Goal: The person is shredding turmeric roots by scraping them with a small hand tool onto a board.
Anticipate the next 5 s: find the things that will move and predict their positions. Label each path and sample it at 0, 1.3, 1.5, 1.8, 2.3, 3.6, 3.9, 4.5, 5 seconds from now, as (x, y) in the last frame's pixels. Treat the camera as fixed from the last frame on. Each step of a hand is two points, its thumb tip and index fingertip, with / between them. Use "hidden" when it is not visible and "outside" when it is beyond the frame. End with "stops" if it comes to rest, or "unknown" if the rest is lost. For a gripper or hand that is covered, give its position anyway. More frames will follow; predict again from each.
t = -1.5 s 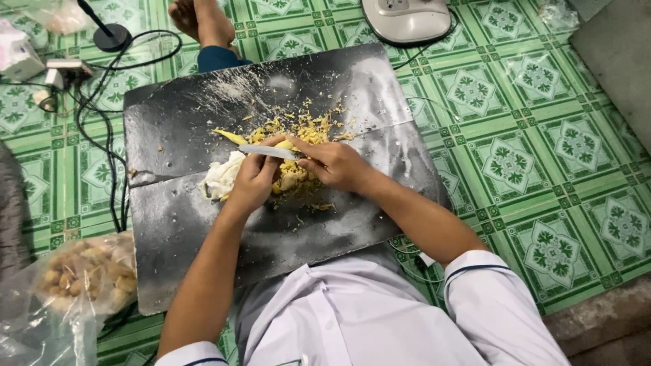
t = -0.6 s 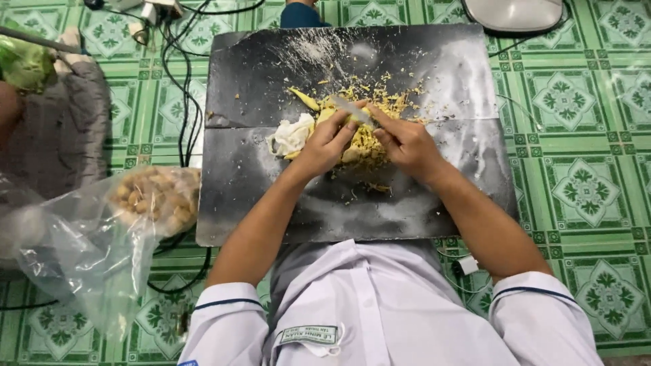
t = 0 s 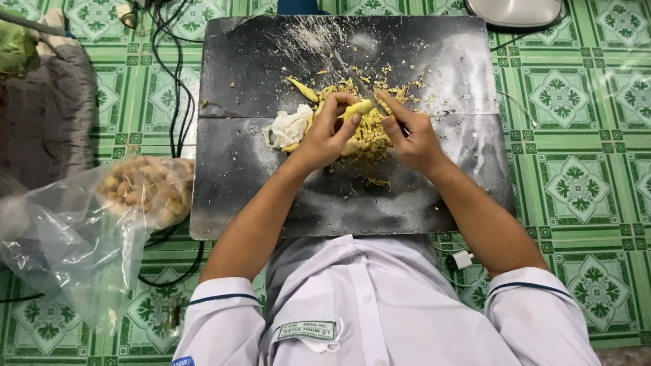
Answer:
knife with yellow handle: (381, 108) (374, 117) (364, 127) (372, 114) (377, 104) (369, 113) (384, 95) (372, 112) (374, 111)
curved peeled yellow turmeric root: (355, 110) (358, 123) (361, 115) (358, 125) (358, 117) (363, 111) (361, 112) (357, 118) (360, 118)
left hand: (356, 114)/(360, 103) (353, 108)/(364, 111) (355, 116)/(360, 132) (355, 113)/(363, 135) (351, 107)/(372, 116) (360, 124)/(362, 105) (360, 118)/(365, 108) (364, 123)/(362, 98) (372, 131)/(364, 113)
right hand: (384, 119)/(375, 90) (382, 130)/(378, 93) (374, 137)/(371, 101) (385, 127)/(371, 101) (392, 120)/(379, 92) (377, 126)/(373, 90) (392, 108)/(393, 73) (375, 122)/(383, 81) (382, 121)/(375, 90)

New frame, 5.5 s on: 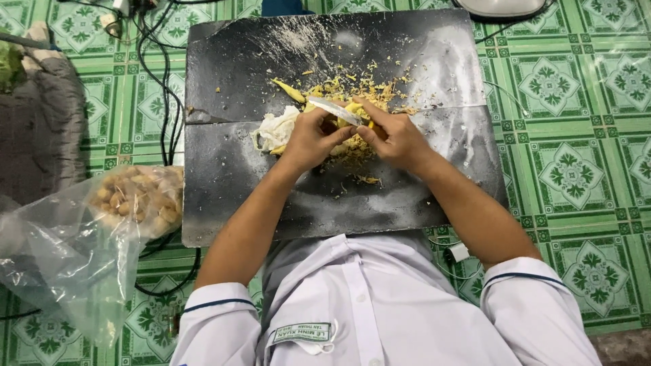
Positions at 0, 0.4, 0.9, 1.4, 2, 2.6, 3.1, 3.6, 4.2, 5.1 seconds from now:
knife with yellow handle: (354, 120) (354, 116) (349, 109) (353, 110) (355, 112) (358, 118) (360, 122) (389, 97) (412, 45) (381, 92)
curved peeled yellow turmeric root: (347, 116) (343, 118) (339, 119) (344, 121) (344, 121) (345, 127) (343, 127) (319, 100) (332, 68) (334, 110)
left hand: (353, 131)/(346, 112) (351, 128)/(343, 116) (352, 128)/(339, 116) (360, 131)/(348, 115) (356, 134)/(347, 117) (357, 138)/(344, 126) (349, 133)/(344, 122) (319, 109)/(319, 86) (351, 79)/(336, 42) (350, 130)/(346, 89)
right hand: (357, 128)/(351, 96) (360, 125)/(353, 97) (359, 127)/(354, 97) (360, 122)/(354, 97) (362, 121)/(354, 96) (364, 129)/(365, 88) (363, 136)/(360, 99) (393, 109)/(387, 77) (422, 74)/outside (392, 113)/(397, 68)

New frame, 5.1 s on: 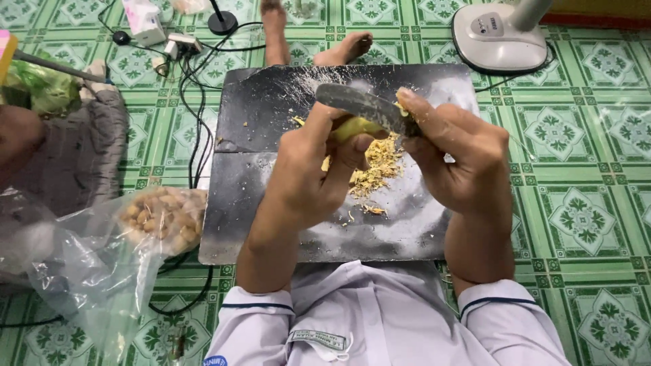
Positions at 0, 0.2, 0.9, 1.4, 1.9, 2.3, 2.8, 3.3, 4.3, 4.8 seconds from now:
knife with yellow handle: (392, 117) (405, 109) (388, 132) (403, 114) (421, 112) (427, 106) (438, 99) (448, 98) (392, 129) (385, 138)
curved peeled yellow turmeric root: (353, 128) (353, 118) (382, 112) (354, 114) (365, 119) (374, 112) (377, 111) (375, 109) stops
left hand: (365, 145)/(363, 112) (371, 135)/(357, 94) (364, 133)/(370, 104) (363, 133)/(344, 104) (360, 150)/(335, 118) (360, 133)/(349, 111) (360, 135)/(347, 107) (359, 130)/(350, 104) (362, 124)/(362, 96) (358, 105)/(364, 96)
right hand: (401, 134)/(404, 99) (417, 134)/(418, 93) (393, 142)/(413, 82) (424, 134)/(411, 93) (436, 138)/(430, 88) (437, 136)/(425, 95) (446, 132)/(439, 92) (451, 127)/(446, 81) (400, 140)/(410, 87) (393, 147)/(402, 90)

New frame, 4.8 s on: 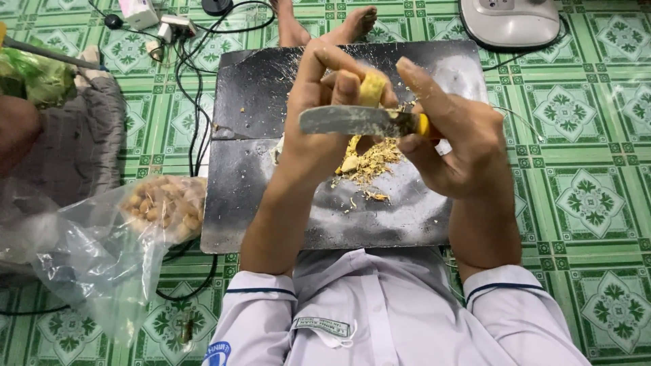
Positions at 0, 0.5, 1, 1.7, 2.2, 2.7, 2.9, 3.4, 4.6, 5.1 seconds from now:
knife with yellow handle: (387, 122) (366, 125) (366, 112) (399, 85) (464, 58) (494, 46) (492, 61) (457, 69) (438, 144) (445, 166)
curved peeled yellow turmeric root: (371, 91) (373, 100) (372, 105) (372, 115) (376, 117) (326, 82) (314, 74) (294, 60) hidden (302, 192)
left hand: (357, 86)/(364, 77) (361, 83)/(366, 86) (366, 88)/(380, 83) (372, 97)/(389, 79) (400, 120)/(404, 88) outside outside (295, 62)/(296, 57) (312, 187)/(309, 170) (262, 300)/(262, 302)
right hand: (395, 131)/(405, 69) (374, 138)/(387, 70) (385, 126)/(381, 79) (422, 104)/(413, 71) (453, 60)/(450, 27) (470, 71)/(492, 47) (472, 78)/(497, 51) (443, 90)/(463, 56) (445, 163)/(459, 134) (556, 181)/(549, 186)

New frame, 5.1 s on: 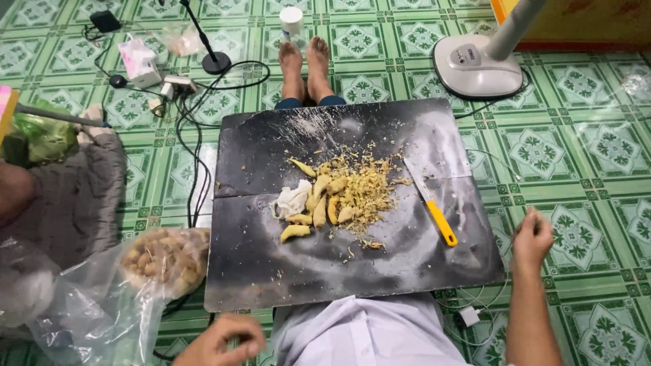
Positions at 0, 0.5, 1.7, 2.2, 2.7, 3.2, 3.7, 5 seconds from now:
left hand: (259, 349)/(258, 351) (259, 336)/(257, 319) (261, 311)/(248, 305) (257, 313)/(249, 303) (257, 309)/(252, 300) (256, 309)/(247, 298) (211, 308)/(209, 304) (303, 231)/(301, 213)
right hand: (529, 211)/(524, 216) (472, 248)/(467, 249) unknown

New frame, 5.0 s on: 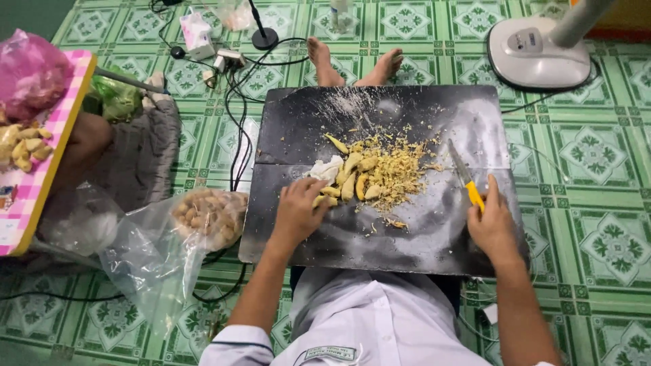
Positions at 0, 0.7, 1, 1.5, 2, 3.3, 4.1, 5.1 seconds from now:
knife with yellow handle: (468, 181) (463, 178) (464, 179) (471, 175) (481, 173) (382, 165) stops
short tan turmeric root: (329, 191) (329, 191) (329, 191) (329, 191) (324, 190) (363, 169) (369, 175) (365, 171)
left hand: (327, 198)/(327, 180) (341, 200)/(334, 187) (337, 195)/(332, 185) (336, 195)/(331, 185) (332, 195)/(327, 185) (370, 167)/(370, 151) (376, 169)/(369, 178) (374, 170)/(374, 163)
right hand: (476, 208)/(492, 176) (468, 198)/(485, 175) (468, 200)/(486, 175) (476, 193)/(492, 173) (482, 196)/(502, 174) (394, 177)/(389, 160) stops

